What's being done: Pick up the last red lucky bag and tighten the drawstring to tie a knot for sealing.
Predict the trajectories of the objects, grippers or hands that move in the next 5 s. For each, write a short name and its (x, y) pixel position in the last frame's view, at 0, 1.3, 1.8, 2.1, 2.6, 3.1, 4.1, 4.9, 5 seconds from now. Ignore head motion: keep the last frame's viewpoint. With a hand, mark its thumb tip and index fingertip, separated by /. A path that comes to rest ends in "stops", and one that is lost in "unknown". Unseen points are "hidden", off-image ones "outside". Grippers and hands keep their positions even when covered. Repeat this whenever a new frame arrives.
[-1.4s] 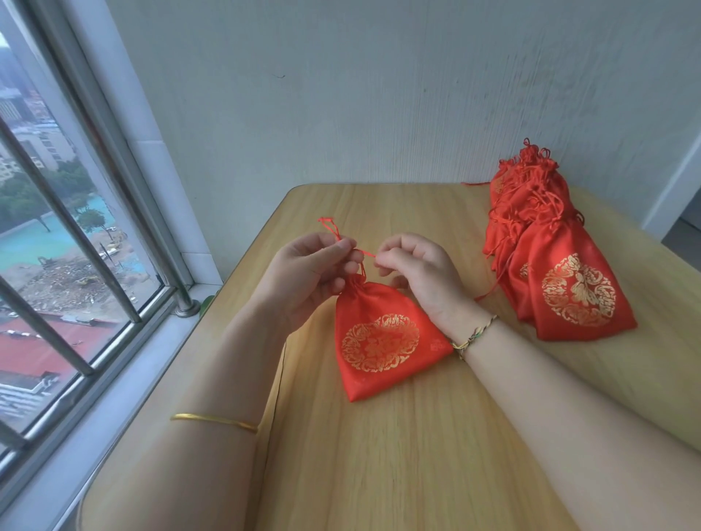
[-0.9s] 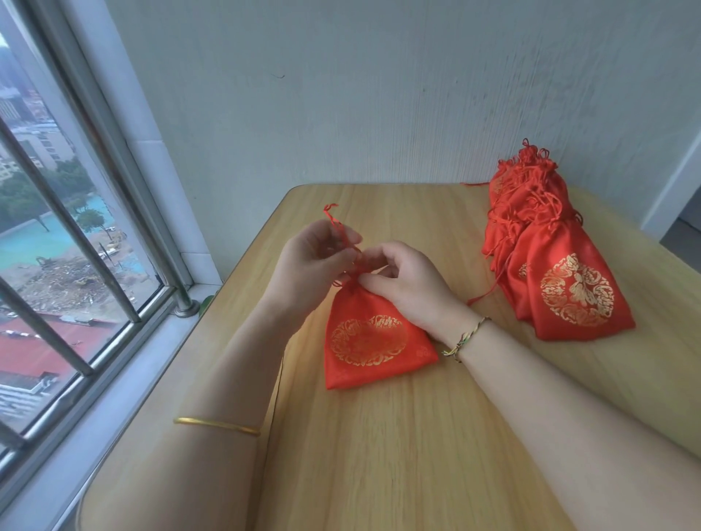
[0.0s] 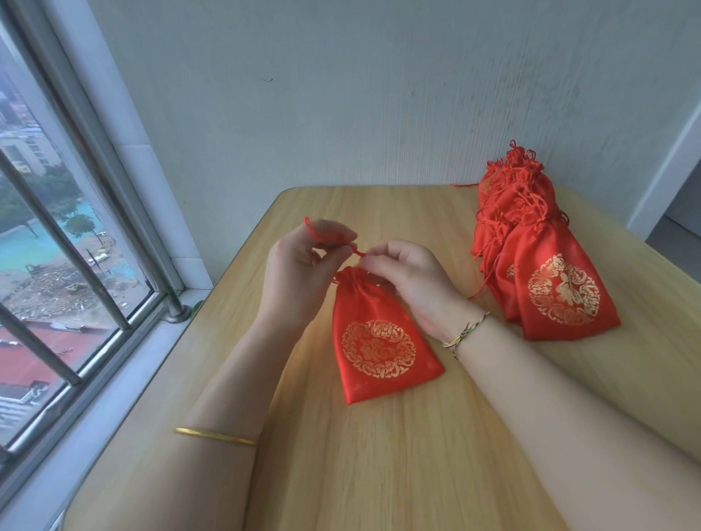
red drawstring bag with gold emblem: (378, 339) (347, 341) (334, 322) (333, 310) (332, 308) (355, 342) (369, 347) (334, 344) (334, 344)
left hand: (348, 249)/(356, 239) (344, 248)/(353, 234) (308, 228)/(328, 239) (292, 231)/(309, 252) (276, 252)/(288, 258) (345, 245)/(347, 260) (352, 259)/(356, 268) (338, 253)/(342, 260) (338, 254)/(343, 261)
right hand: (357, 261)/(358, 262) (373, 239)/(358, 261) (391, 232)/(380, 255) (399, 236)/(390, 258) (410, 248)/(399, 256) (406, 231)/(388, 249) (370, 260)/(375, 243) (328, 280)/(341, 271) (329, 278)/(338, 267)

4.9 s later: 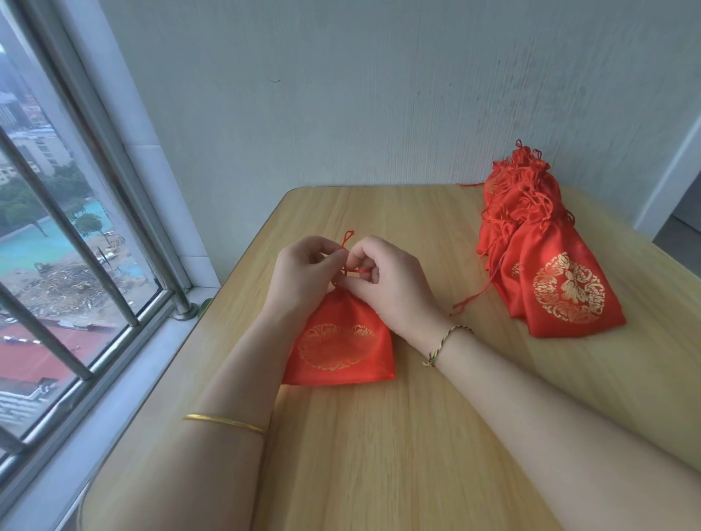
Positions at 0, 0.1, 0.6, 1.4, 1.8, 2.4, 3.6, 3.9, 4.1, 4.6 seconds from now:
red drawstring bag with gold emblem: (341, 340) (341, 341) (344, 330) (350, 322) (351, 322) (353, 315) (545, 285) (538, 287) (542, 300) (547, 334)
left hand: (344, 252)/(349, 258) (345, 252)/(349, 259) (340, 258)/(344, 236) (356, 252)/(363, 247) (360, 248)/(366, 253) (349, 251)/(352, 263) (513, 280)/(500, 240) (506, 286)/(492, 245) (508, 292)/(488, 250) (527, 303)/(499, 257)
right hand: (335, 278)/(347, 269) (336, 275)/(345, 265) (343, 262)/(347, 261) (367, 251)/(367, 254) (366, 247)/(368, 254) (386, 241)/(387, 245) (558, 271)/(597, 255) (556, 274)/(602, 257) (558, 281)/(609, 255) (562, 283)/(612, 251)

